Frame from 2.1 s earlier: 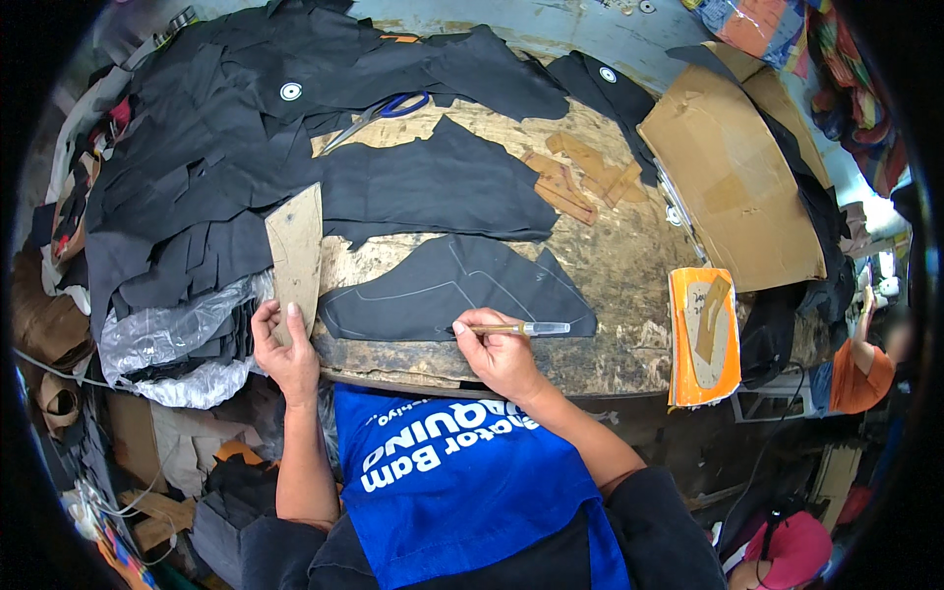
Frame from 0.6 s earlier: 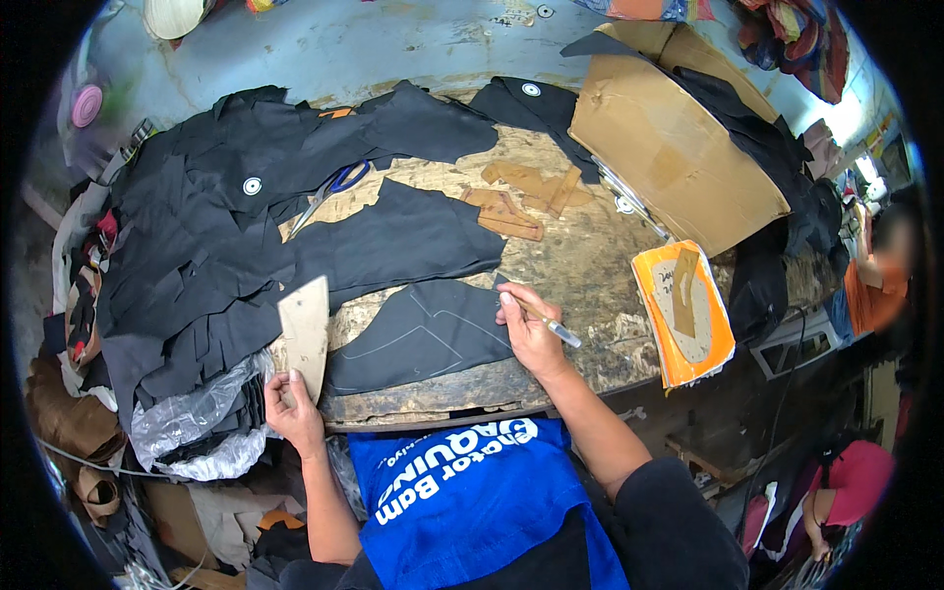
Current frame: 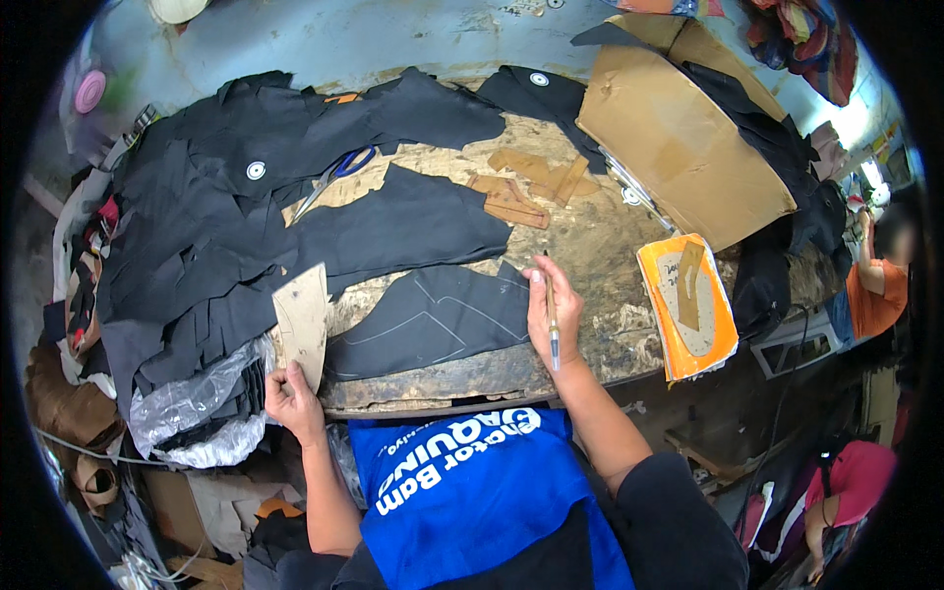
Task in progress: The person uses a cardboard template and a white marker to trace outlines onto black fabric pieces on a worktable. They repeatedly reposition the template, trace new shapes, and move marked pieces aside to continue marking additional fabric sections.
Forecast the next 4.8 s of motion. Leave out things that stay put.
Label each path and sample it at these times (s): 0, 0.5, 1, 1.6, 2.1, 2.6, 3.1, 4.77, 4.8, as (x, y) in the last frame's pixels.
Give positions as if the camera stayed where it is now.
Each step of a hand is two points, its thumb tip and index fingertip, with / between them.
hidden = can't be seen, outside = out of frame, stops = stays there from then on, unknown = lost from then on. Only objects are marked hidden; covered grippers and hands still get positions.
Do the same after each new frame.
curved cardboard template: (302, 322) (289, 321) (302, 326) (322, 325) (325, 334) (323, 330) (326, 328) (341, 311) (341, 311)
white marker pen: (552, 314) (522, 329) (533, 322) (730, 113) (736, 125) hidden hidden hidden hidden
large black fabric sheet with white outlines: hidden hidden hidden (700, 98) (699, 106) (740, 65) (743, 84) (777, 50) (778, 34)
left hand: (290, 361)/(295, 381) (281, 366)/(292, 381) (290, 366)/(297, 384) (306, 360)/(302, 380) (308, 364)/(302, 383) (304, 359)/(299, 379) (305, 360)/(301, 378) (331, 313)/(282, 271) (346, 294)/(297, 245)
right hand: (531, 274)/(533, 260) (505, 307)/(511, 279) (529, 301)/(529, 272) (739, 120)/(738, 91) (744, 124)/(742, 111) (790, 36)/(782, 38) (795, 63)/(789, 70) (827, 31)/(798, 12) unknown

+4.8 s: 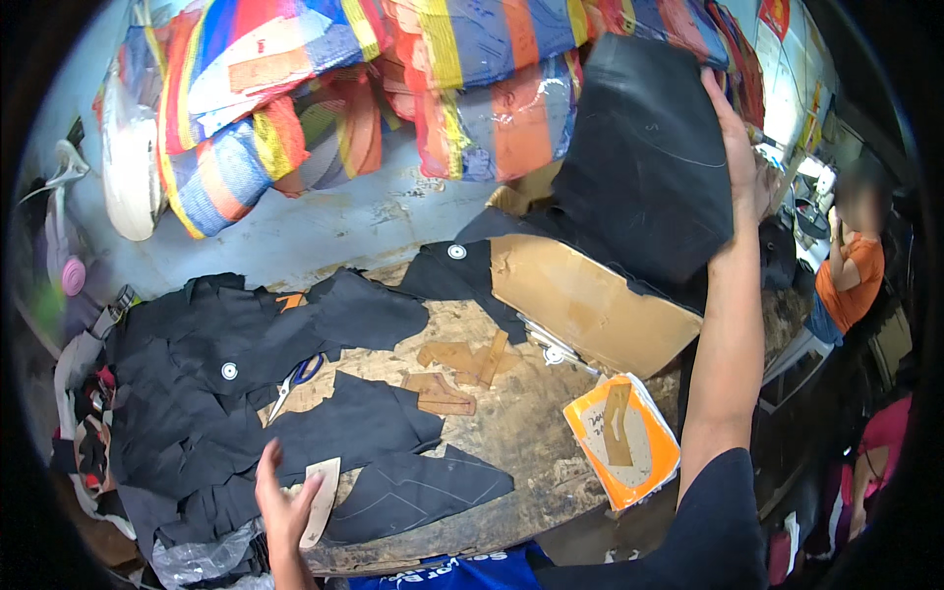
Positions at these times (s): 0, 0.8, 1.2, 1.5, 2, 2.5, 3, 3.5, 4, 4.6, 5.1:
curved cardboard template: (322, 491) (322, 491) (322, 491) (322, 491) (326, 483) (309, 488) (304, 488) (334, 497) (312, 436) (276, 417) (227, 499)
white marker pen: hidden (570, 142) (552, 174) (651, 183) (724, 195) (507, 464) (502, 468) (511, 468) (407, 464) (399, 387) (469, 455)
tapered black fabric piece with white outlines: (416, 491) (416, 491) (416, 491) (416, 491) (416, 491) (416, 491) (407, 490) (422, 492) (409, 462) (410, 433) (410, 433)
large black fabric sheet with white outlines: (645, 159) (409, 320) (419, 341) (581, 178) (661, 230) (650, 242) stops
black fabric piece with a straight edge: (347, 423) (347, 423) (347, 423) (347, 423) (347, 423) (347, 423) (347, 423) (347, 423) (347, 423) (328, 391) (314, 450)
left hand: (319, 485)/(273, 449) (360, 401)/(351, 330) (370, 443)/(368, 364) (323, 446)/(302, 398) (347, 508)/(304, 477) (333, 504)/(291, 483) (330, 504)/(287, 485) (351, 519)/(315, 484) (331, 450)/(300, 431) (291, 427)/(273, 419) (255, 507)/(228, 483)
right hand: (706, 85)/(664, 85) (423, 115)/(386, 167) (426, 144)/(410, 176) (723, 77)/(706, 89) (703, 186)/(736, 188) (477, 448)/(486, 424) (479, 464)/(479, 433) (488, 452)/(492, 420) (380, 480)/(383, 437) (378, 381)/(386, 365) (409, 435)/(409, 425)

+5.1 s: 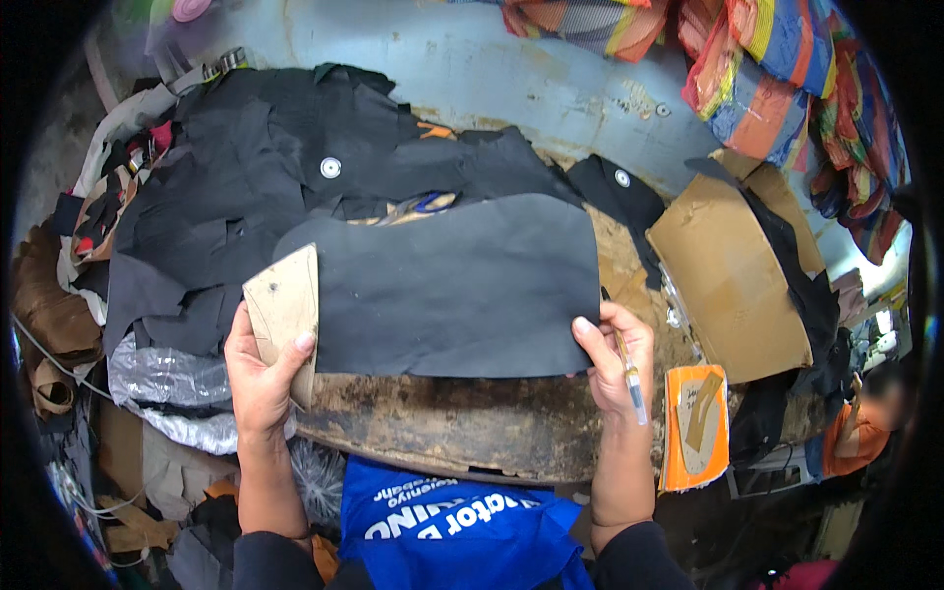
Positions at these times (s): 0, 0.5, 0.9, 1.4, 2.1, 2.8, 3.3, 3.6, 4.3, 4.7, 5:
curved cardboard template: (285, 313) (313, 362) (328, 284) (405, 341) (371, 420) (513, 435) (507, 395) (489, 399) (502, 394) stops
white marker pen: (628, 372) (581, 403) (539, 276) (675, 389) (673, 427) (585, 460) (651, 402) (565, 400) (478, 382) (480, 378) (512, 365)
black fabric piece with a straight edge: (450, 292) (443, 357) (392, 240) stops
jagged black fabric piece: hidden (470, 257) (504, 256) (563, 302) (516, 356) (442, 378) stops
left hand: (314, 337)/(286, 292) (328, 383)/(311, 345) (327, 272)/(328, 279) (402, 298)/(450, 278) (379, 381)/(373, 318) (491, 485)/(493, 453) (532, 495)/(539, 435) (529, 493)/(538, 440) stops
right hand: (572, 324)/(573, 313) (538, 358)/(538, 348) (527, 273)/(553, 257) (618, 340)/(626, 320) (612, 383)/(631, 346) (560, 427)/(570, 404) (642, 378)/(619, 362) (517, 397)/(511, 388) (444, 400)/(449, 398) (443, 390)/(448, 389) (471, 373)/(477, 373)

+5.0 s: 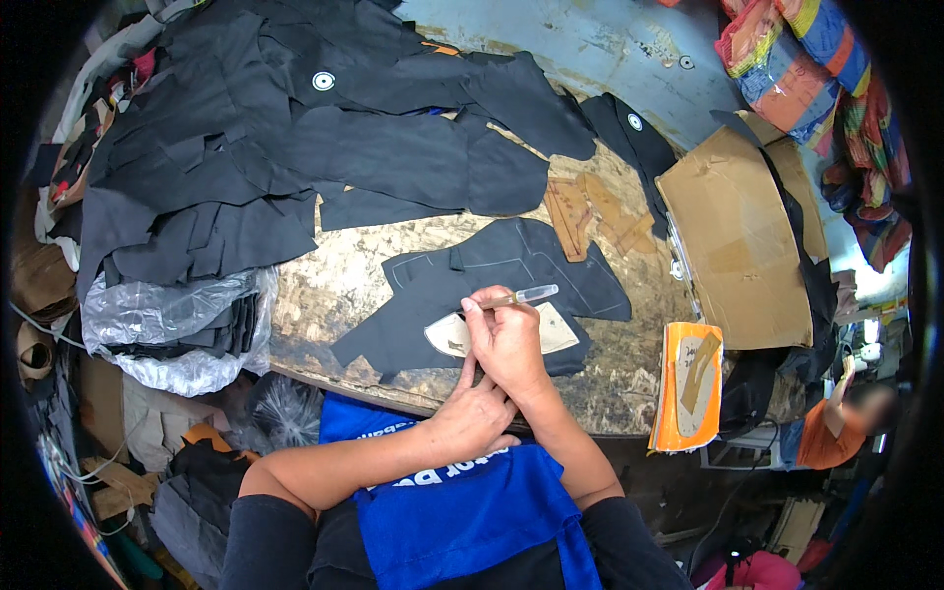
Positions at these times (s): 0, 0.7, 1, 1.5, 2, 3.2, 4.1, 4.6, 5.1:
curved cardboard template: (494, 330) (494, 330) (494, 330) (494, 330) (494, 330) (414, 301) (414, 303) (416, 303) (450, 327)
white marker pen: (510, 298) (605, 292) (618, 317) (542, 361) (612, 368) (598, 375) (597, 375) (592, 375) (591, 388)
left hand: (513, 441)/(523, 382) (511, 437)/(529, 370) (512, 435)/(529, 365) (552, 327)/(526, 320) (461, 338)/(458, 297) (359, 332)/(362, 323) (362, 333)/(365, 326) (362, 331)/(367, 323) (398, 353)/(400, 350)
right hand: (465, 304)/(471, 305) (563, 288)/(563, 295) (577, 309)/(579, 313) (543, 358)/(549, 354) (555, 349)/(546, 351) (549, 345)/(551, 341) (545, 346)/(547, 350) (545, 348)/(547, 350) (570, 341)/(576, 325)

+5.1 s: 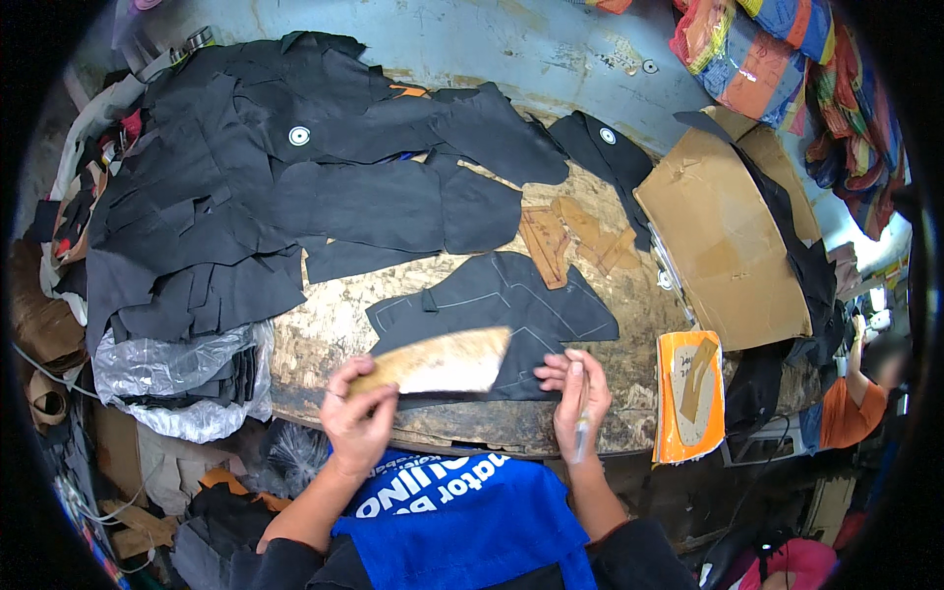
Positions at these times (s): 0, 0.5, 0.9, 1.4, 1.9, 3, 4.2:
curved cardboard template: (438, 364) (439, 371) (432, 293) (503, 287) (528, 269) (555, 337) (577, 307)
white marker pen: (583, 410) (506, 387) (484, 319) (515, 312) (556, 302) (604, 394) (590, 409)
jagged black fabric piece: (472, 324) (472, 324) (430, 321) (438, 304) stops
long pointed black fabric piece: (476, 212) (476, 212) (469, 206) (425, 268) (411, 292) (477, 380) (461, 363)
left hand: (391, 393)/(391, 390) (408, 276)/(387, 221) (360, 226)/(374, 188) (347, 369)/(355, 358) (374, 311)/(357, 299) (376, 409)/(376, 370) (279, 395)/(274, 378)
right hand: (557, 367)/(562, 350) (487, 359)/(498, 341) (481, 290)/(489, 274) (520, 280)/(531, 267) (556, 276)/(571, 262) (590, 354)/(613, 343) (541, 357)/(563, 333)

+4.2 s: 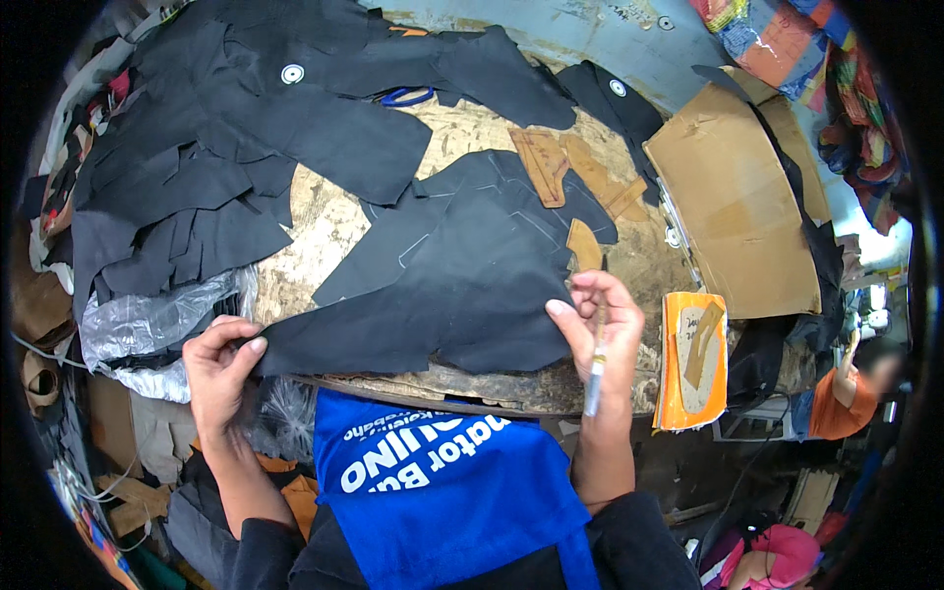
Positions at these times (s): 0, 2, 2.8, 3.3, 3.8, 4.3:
curved cardboard template: (584, 254) (454, 332) (393, 336) (414, 332) stops
white marker pen: (596, 366) (533, 343) (540, 368) (522, 335) (532, 331) (533, 329)
long pointed black fabric piece: (457, 307) (443, 385) stops
left hand: (261, 346)/(256, 328) (472, 417)/(457, 355) (434, 347)/(429, 328) (351, 350)/(340, 318) (473, 424)/(454, 352) (465, 414)/(444, 340)
right hand: (545, 306)/(569, 280) (505, 307)/(536, 272) (469, 347)/(477, 311) (483, 310)/(490, 282) (497, 305)/(505, 288) (498, 300)/(505, 282)

